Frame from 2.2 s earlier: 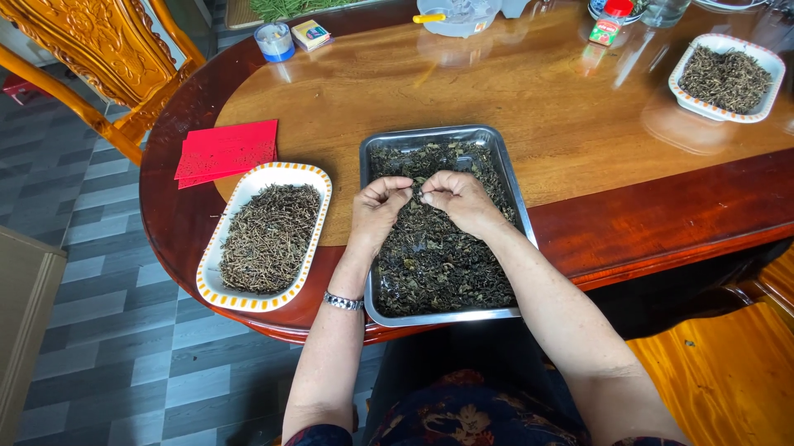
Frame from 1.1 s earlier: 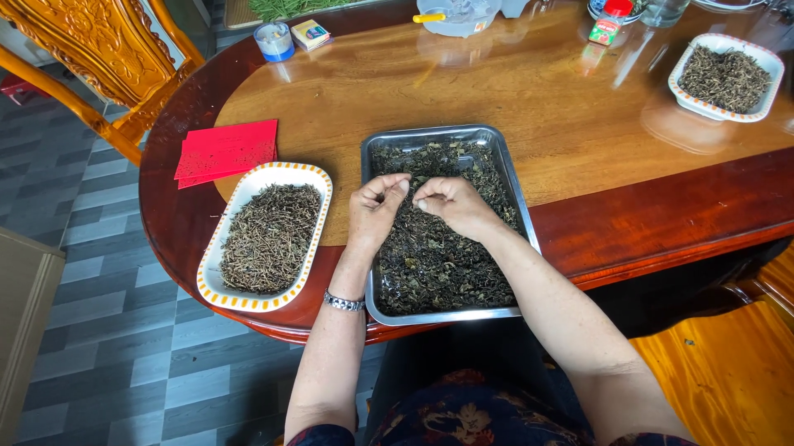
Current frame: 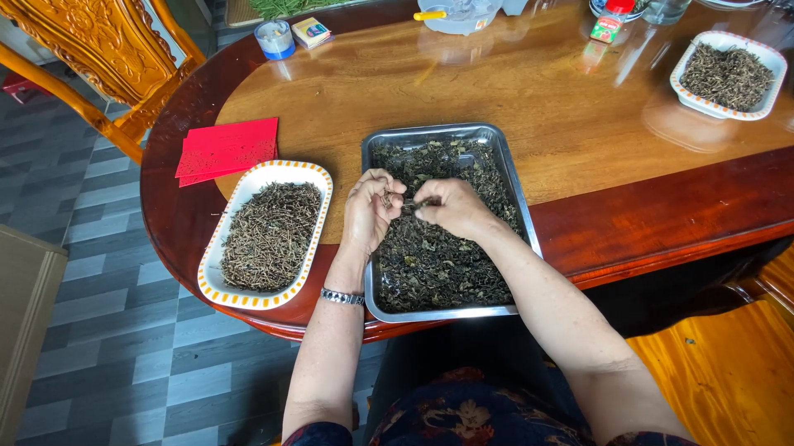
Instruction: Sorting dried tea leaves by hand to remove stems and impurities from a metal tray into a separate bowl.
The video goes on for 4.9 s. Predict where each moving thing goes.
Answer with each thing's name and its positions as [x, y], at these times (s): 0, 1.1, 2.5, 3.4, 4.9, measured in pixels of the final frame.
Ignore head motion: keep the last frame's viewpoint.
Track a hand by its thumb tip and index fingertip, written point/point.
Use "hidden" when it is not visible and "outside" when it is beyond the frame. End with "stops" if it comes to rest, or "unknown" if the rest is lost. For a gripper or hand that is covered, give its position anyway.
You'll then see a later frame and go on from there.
left hand: [385, 181]/[389, 178] [397, 192]/[399, 180] [412, 205]/[415, 198] [405, 215]/[417, 208] [405, 202]/[412, 195]
right hand: [421, 213]/[415, 200] [421, 207]/[417, 208] [443, 220]/[440, 221] [427, 220]/[424, 227] [424, 219]/[419, 220]

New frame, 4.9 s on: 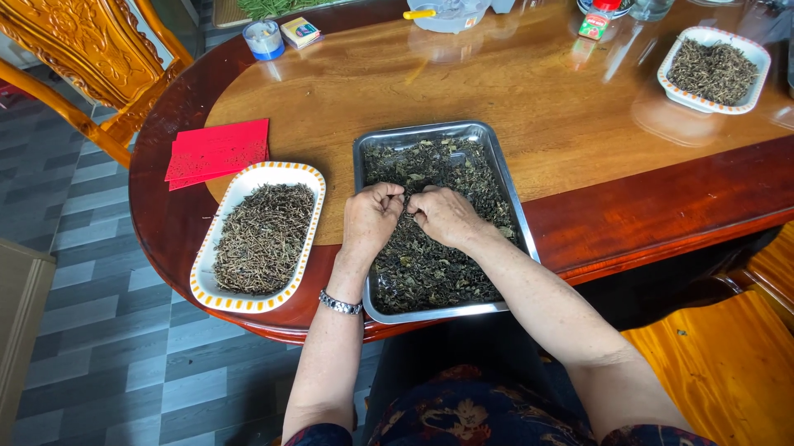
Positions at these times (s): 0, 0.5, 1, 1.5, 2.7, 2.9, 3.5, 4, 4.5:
left hand: [398, 198]/[404, 191] [398, 199]/[405, 192] [400, 203]/[408, 195] [401, 195]/[405, 188] [344, 168]/[384, 177] [345, 172]/[372, 183] [232, 152]/[236, 152] [375, 362]/[336, 371] [349, 264]/[394, 283]
right hand: [417, 215]/[412, 217] [419, 217]/[416, 214] [417, 217]/[417, 214] [426, 203]/[426, 202] [413, 198]/[416, 189] [406, 217]/[413, 202] [407, 219]/[408, 204] [407, 210]/[404, 207] [424, 211]/[408, 226]

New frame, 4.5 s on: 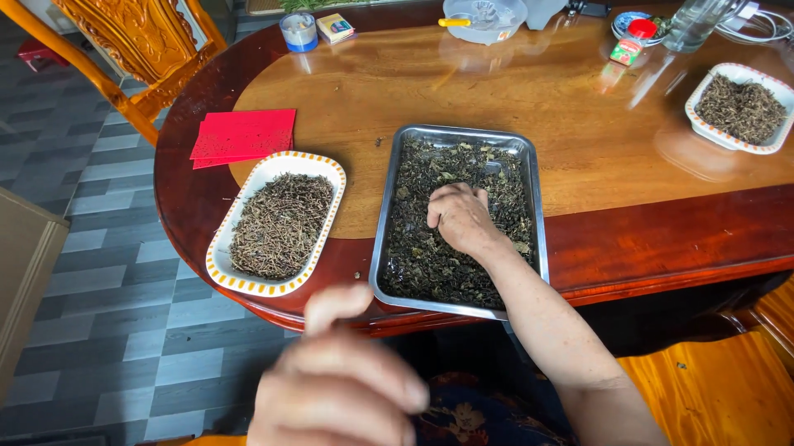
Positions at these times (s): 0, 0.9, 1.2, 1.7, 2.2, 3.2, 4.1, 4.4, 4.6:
left hand: [398, 257]/[432, 282] [390, 166]/[412, 180] [383, 143]/[407, 152] [383, 151]/[406, 161] [388, 152]/[408, 161] [399, 156]/[411, 163] [387, 152]/[410, 159] [427, 176]/[426, 168] [429, 177]/[428, 169]
right hand: [446, 216]/[429, 228] [430, 198]/[421, 199] [385, 242]/[390, 211] [442, 175]/[439, 164] [425, 203]/[420, 200] [429, 183]/[426, 179] [444, 218]/[439, 213] [441, 186]/[436, 181] [443, 177]/[435, 177]

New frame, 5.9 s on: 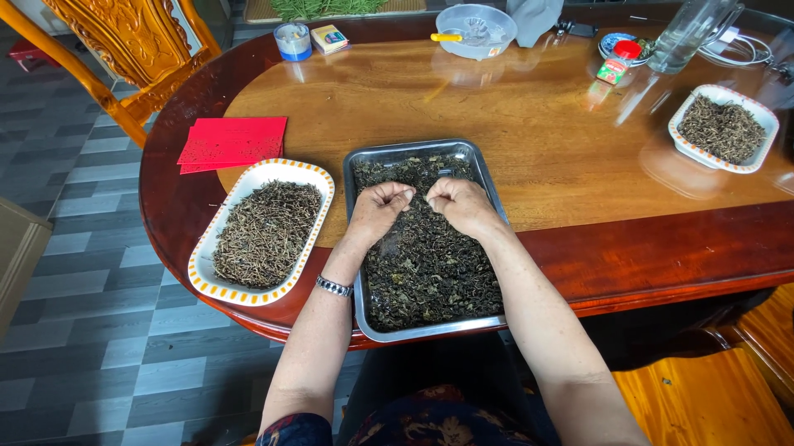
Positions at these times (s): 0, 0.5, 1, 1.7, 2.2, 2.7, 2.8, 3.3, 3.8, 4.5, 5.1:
left hand: [413, 193]/[417, 188] [415, 194]/[419, 189] [416, 194]/[417, 189] [409, 186]/[407, 190] [402, 186]/[399, 186] [394, 191]/[399, 184] [391, 190]/[399, 183] [394, 184]/[402, 181] [428, 211]/[423, 194] [388, 185]/[395, 183] [386, 189]/[395, 179]
right hand: [432, 204]/[424, 199] [425, 221]/[428, 218] [426, 201]/[419, 200] [427, 201]/[434, 210] [415, 224]/[415, 211] [421, 213]/[418, 217] [420, 208]/[418, 206] [433, 221]/[432, 222] [424, 194]/[422, 200] [435, 225]/[427, 215] [395, 256]/[393, 232]

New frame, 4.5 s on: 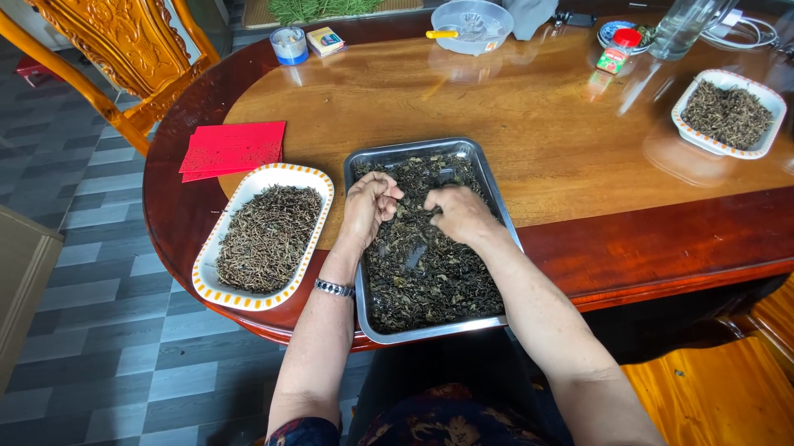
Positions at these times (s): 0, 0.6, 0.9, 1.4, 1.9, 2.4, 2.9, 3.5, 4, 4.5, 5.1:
left hand: [387, 184]/[393, 182] [385, 188]/[393, 178] [389, 185]/[395, 176] [405, 189]/[405, 180] [411, 195]/[412, 187] [409, 196]/[413, 188] [408, 194]/[413, 186] [409, 193]/[413, 187] [409, 193]/[414, 188] [410, 195]/[415, 188] [419, 195]/[417, 188]
right hand: [436, 222]/[427, 212] [396, 254]/[393, 231] [432, 192]/[431, 184] [430, 202]/[426, 200] [428, 211]/[427, 212] [431, 207]/[429, 204] [425, 204]/[421, 201] [411, 224]/[413, 212] [439, 204]/[436, 197] [438, 215]/[432, 215] [428, 199]/[422, 195]

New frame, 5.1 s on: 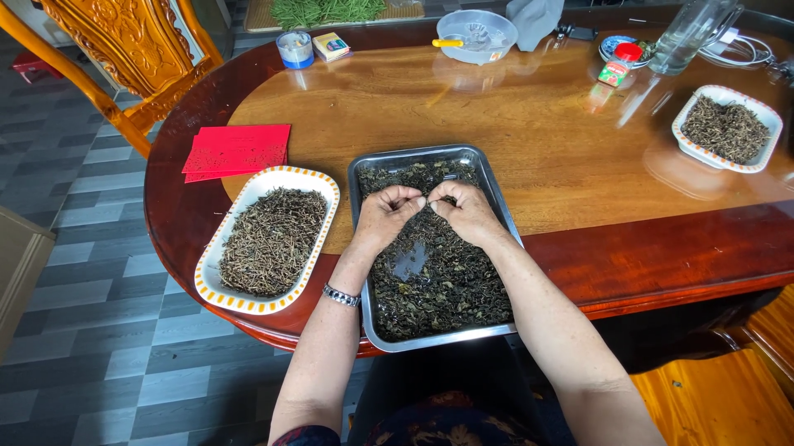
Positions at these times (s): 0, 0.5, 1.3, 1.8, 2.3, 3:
left hand: [424, 202]/[422, 195] [401, 184]/[401, 187] [399, 181]/[398, 182] [396, 183]/[398, 177] [422, 198]/[416, 191] [419, 198]/[416, 204]
right hand: [433, 206]/[427, 201] [426, 214]/[421, 207] [412, 222]/[408, 219] [416, 216]/[415, 214] [423, 199]/[420, 195] [419, 198]/[418, 198]

